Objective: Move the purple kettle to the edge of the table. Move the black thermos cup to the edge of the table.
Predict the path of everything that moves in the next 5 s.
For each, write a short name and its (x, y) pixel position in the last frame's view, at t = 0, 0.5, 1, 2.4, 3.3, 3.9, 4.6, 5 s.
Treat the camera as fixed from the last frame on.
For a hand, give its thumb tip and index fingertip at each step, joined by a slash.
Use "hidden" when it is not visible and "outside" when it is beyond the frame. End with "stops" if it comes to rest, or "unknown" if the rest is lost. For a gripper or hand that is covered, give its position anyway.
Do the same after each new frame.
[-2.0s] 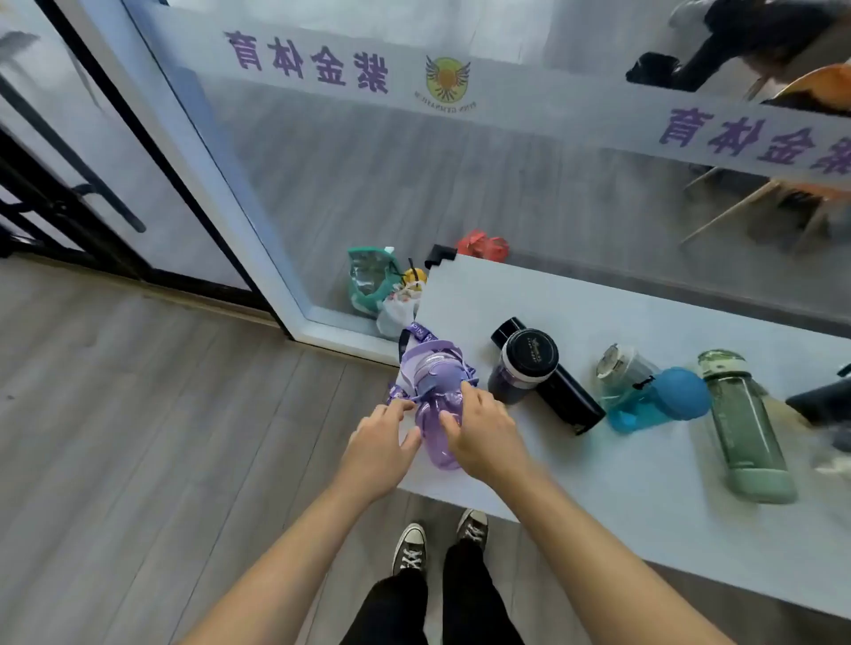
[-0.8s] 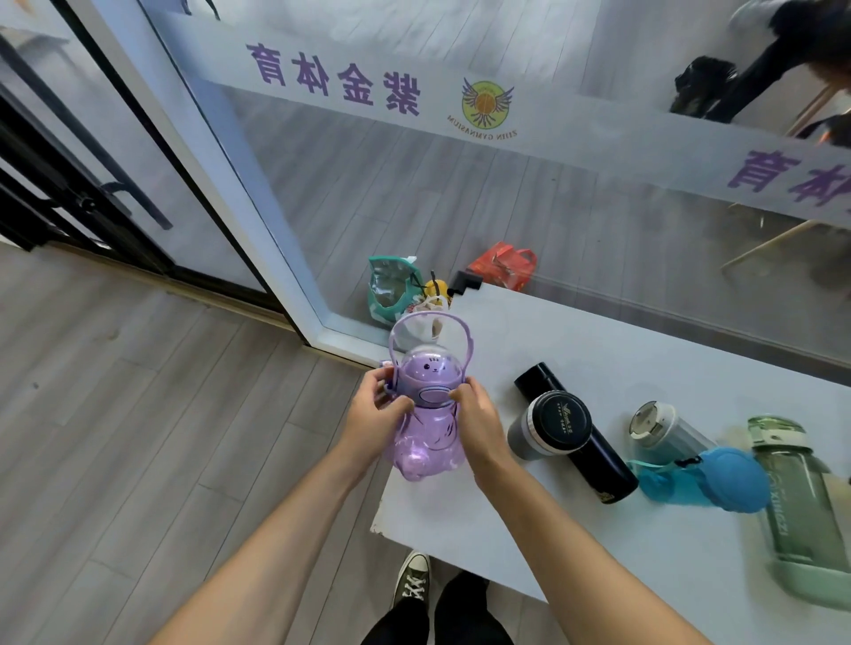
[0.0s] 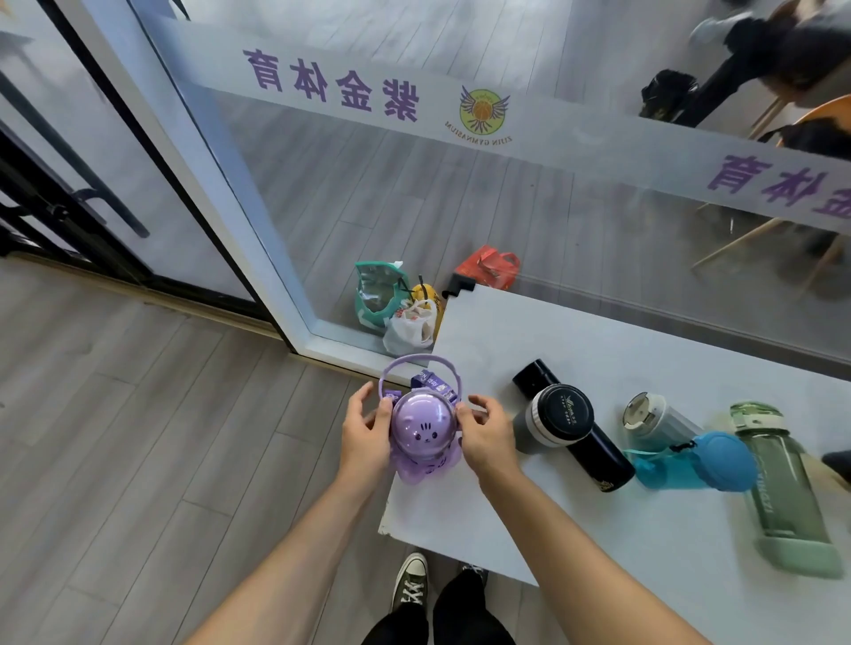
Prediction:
purple cartoon bottle with handle: (424, 431) (431, 417) (507, 309) (497, 296) stops
gray tumbler with black lid and light band: (553, 419) (553, 419) (553, 419) (553, 419) (550, 423) (564, 412) (623, 320) (603, 305)
left hand: (388, 399)/(381, 388) (406, 384)/(409, 388) (493, 285)/(497, 276) (490, 257)/(485, 261) (511, 429)/(540, 403) (520, 415)/(554, 384) (590, 342)/(616, 304) (578, 332)/(588, 292)
right hand: (456, 404)/(459, 402) (444, 368)/(449, 390) (538, 283)/(540, 301) (525, 259)/(519, 283) (562, 432)/(568, 399) (560, 427)/(593, 374) (628, 334)/(642, 294) (609, 311)/(622, 281)

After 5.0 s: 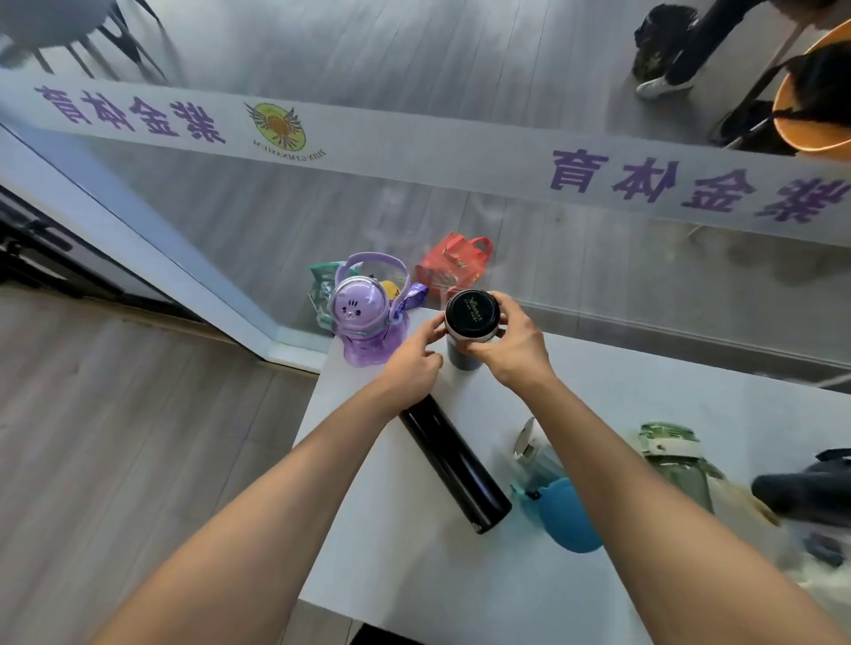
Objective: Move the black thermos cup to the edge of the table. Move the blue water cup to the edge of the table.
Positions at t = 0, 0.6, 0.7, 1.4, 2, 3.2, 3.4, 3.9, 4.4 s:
slim black thermos: (455, 461) (455, 461) (455, 461) (427, 438) (461, 412) (574, 339) stops
left hand: (429, 364)/(448, 314) (393, 396)/(396, 367) (389, 416)/(389, 392) (377, 430)/(391, 388) (402, 449)/(433, 389) (540, 376)/(561, 315) (541, 378)/(563, 314) (541, 455)/(556, 414) (528, 550)/(545, 500)
right hand: (454, 341)/(475, 302) (452, 381)/(485, 356) (437, 409)/(462, 384) (412, 439)/(436, 390) (448, 439)/(478, 394) (577, 352)/(599, 315) (576, 351)/(599, 318) (600, 435)/(609, 396) (555, 563)/(585, 495)

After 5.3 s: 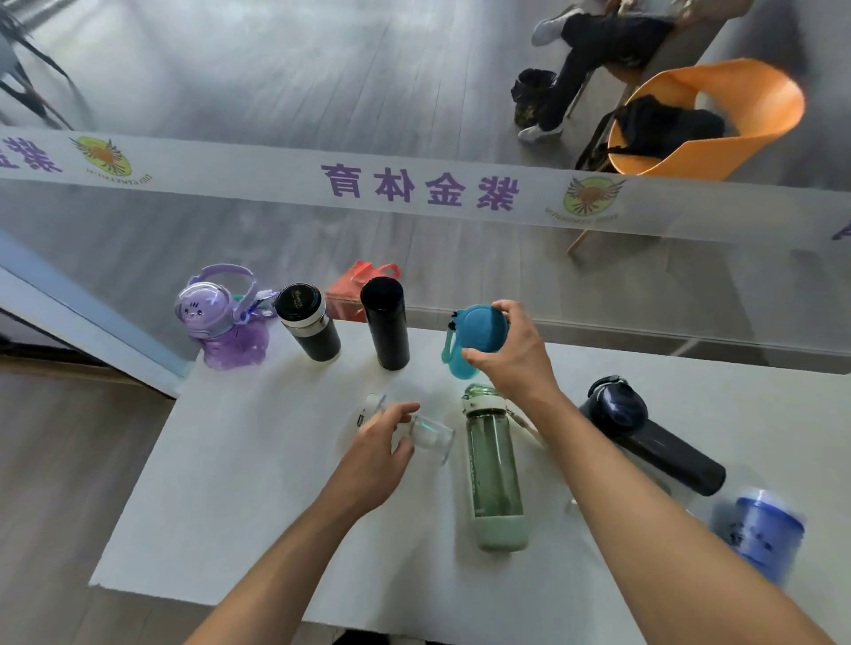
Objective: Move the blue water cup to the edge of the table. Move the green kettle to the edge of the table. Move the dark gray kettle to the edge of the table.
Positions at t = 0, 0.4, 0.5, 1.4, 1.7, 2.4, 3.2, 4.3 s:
green water bottle: (493, 467) (493, 467) (493, 467) (494, 468) (512, 464) (531, 416) (560, 345) (560, 344)
left hand: (411, 434)/(420, 403) (416, 436)/(425, 407) (416, 432)/(426, 404) (481, 413)/(478, 398) (497, 422)/(487, 389) (508, 418)/(527, 392) (543, 364)/(560, 328) (585, 433)/(602, 395)
right hand: (464, 355)/(492, 309) (459, 348)/(483, 308) (457, 348)/(482, 307) (496, 426)/(509, 421) (513, 426)/(548, 412) (508, 419)/(546, 372) (558, 353)/(575, 304) (598, 432)/(621, 384)

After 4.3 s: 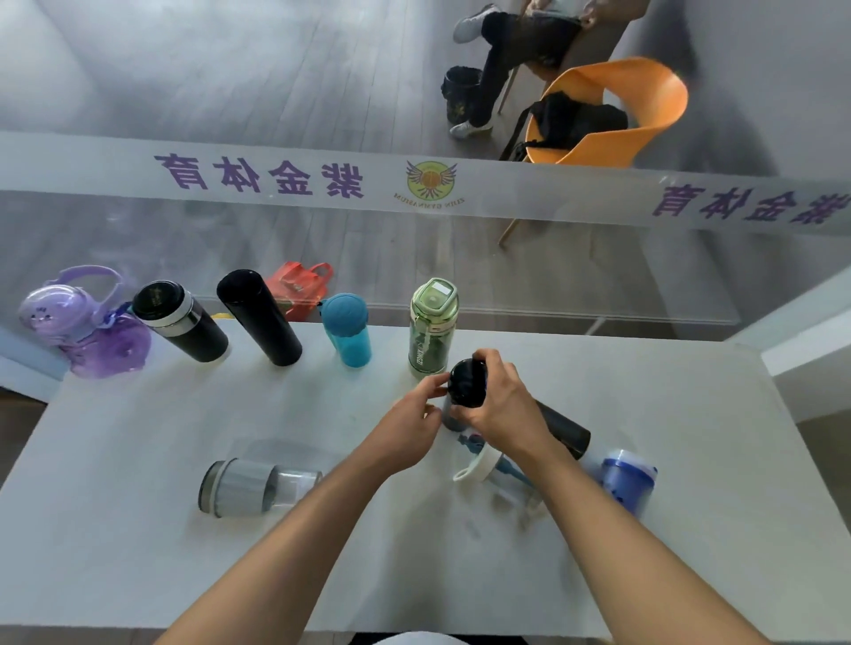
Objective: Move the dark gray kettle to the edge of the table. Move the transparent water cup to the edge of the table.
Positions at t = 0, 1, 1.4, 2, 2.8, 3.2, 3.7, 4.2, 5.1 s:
dark gray bottle with strap: (465, 391) (517, 336) (516, 341) (521, 337) stops
transparent cup with gray sleeve and lid: (259, 488) (252, 578) (289, 531) (399, 451) (435, 430) (457, 440) (491, 420) (589, 375) (575, 342)
left hand: (435, 408)/(453, 371) (289, 570)/(290, 530) (308, 553)/(320, 500) (416, 481)/(420, 428) (439, 475)/(457, 423) (443, 489)/(495, 466) (452, 417)/(472, 391) (568, 398)/(591, 360) (536, 398)/(531, 367)
right hand: (450, 407)/(473, 360) (509, 347)/(530, 304) (509, 354)/(531, 310) (521, 348)/(538, 306) (484, 400)/(490, 391) (442, 400)/(459, 400) (491, 420)/(512, 375) (597, 400)/(612, 346) (586, 361)/(600, 316)

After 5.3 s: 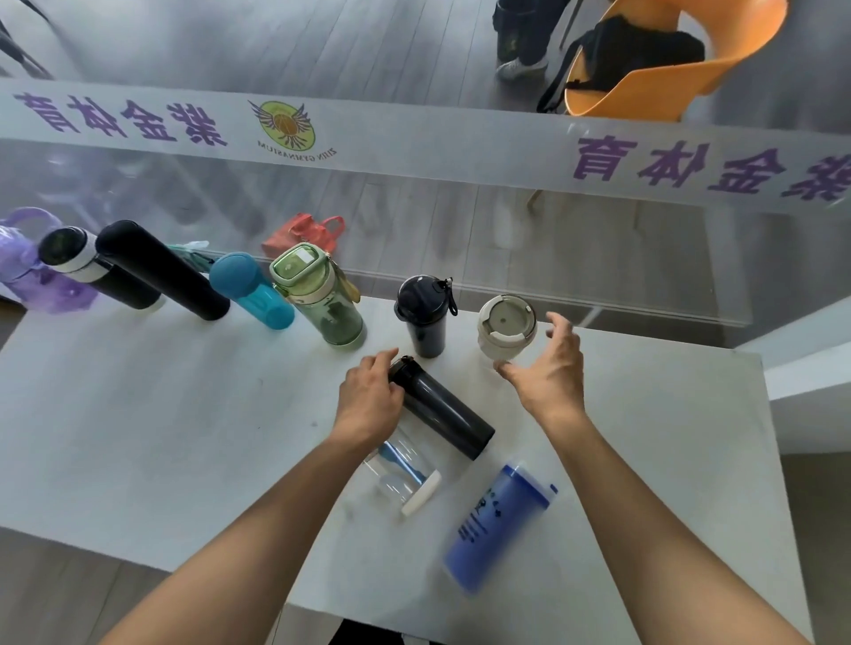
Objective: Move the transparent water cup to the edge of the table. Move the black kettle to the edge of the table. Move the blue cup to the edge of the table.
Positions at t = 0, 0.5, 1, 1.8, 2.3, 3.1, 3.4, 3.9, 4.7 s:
black flip-lid bottle: (443, 407) (423, 387) (426, 380) (503, 416) (570, 389) (600, 339) stops
blue printed cup with white lid: (497, 527) (497, 527) (497, 527) (497, 527) (497, 527) (497, 527) (497, 527) (497, 527) (603, 496)
left hand: (393, 381)/(393, 348) (399, 377)/(390, 374) (393, 381)/(401, 362) (476, 418)/(485, 401) (522, 387)/(534, 362) (522, 353)/(538, 316) (521, 364)/(538, 313) (499, 462)/(509, 422) (565, 500)/(596, 470)
right hand: (498, 365)/(543, 325) (415, 403)/(436, 365) (422, 404)/(436, 365) (535, 420)/(523, 414) (555, 402)/(596, 374) (597, 346)/(628, 311) (596, 344)/(628, 316) (596, 388)/(648, 377) (587, 482)/(643, 462)

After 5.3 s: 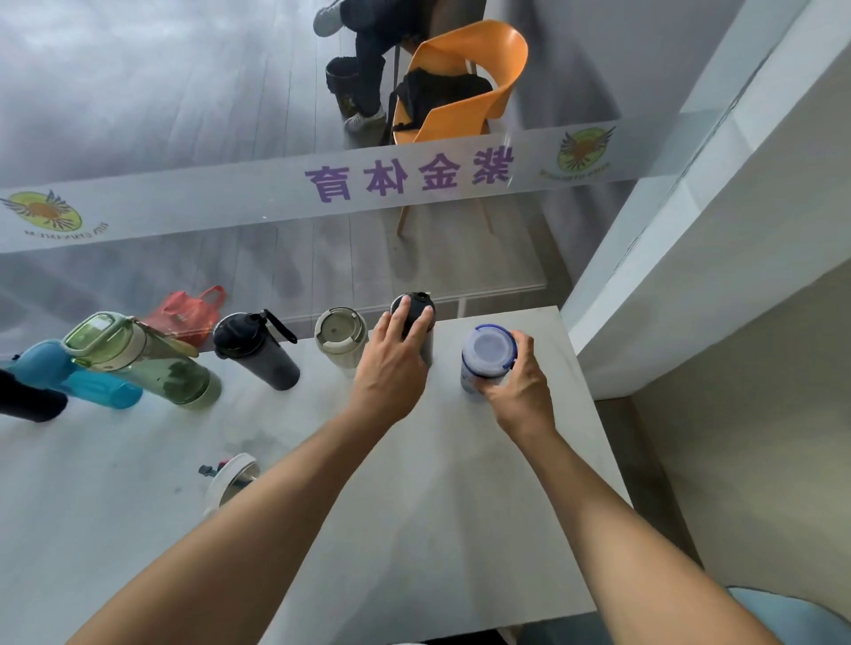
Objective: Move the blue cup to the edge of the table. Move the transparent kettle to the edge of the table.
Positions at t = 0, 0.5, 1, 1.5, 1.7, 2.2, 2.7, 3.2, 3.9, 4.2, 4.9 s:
blue printed cup with white lid: (485, 359) (488, 320) stops
transparent straw bottle with white lid: (237, 484) (237, 484) (237, 484) (237, 484) (237, 484) (237, 498) (230, 487) (361, 490) (540, 392) (558, 344) (555, 323)
left hand: (410, 358)/(419, 312) (414, 364)/(419, 311) (410, 361)/(414, 310) (268, 453)/(272, 418) (211, 497)/(215, 464) (202, 522)/(213, 503) (206, 513)/(211, 468) (319, 535)/(337, 488) (514, 424)/(524, 381) (532, 374)/(548, 344) (492, 358)/(507, 309)
right hand: (465, 373)/(502, 337) (472, 332)/(505, 297) (473, 340)/(518, 294) (351, 393)/(361, 357) (275, 440)/(283, 402) (221, 476)/(246, 456) (195, 507)/(253, 438) (333, 519)/(380, 459) (519, 410)/(559, 372) (537, 363)/(569, 335) (533, 335)/(586, 304)

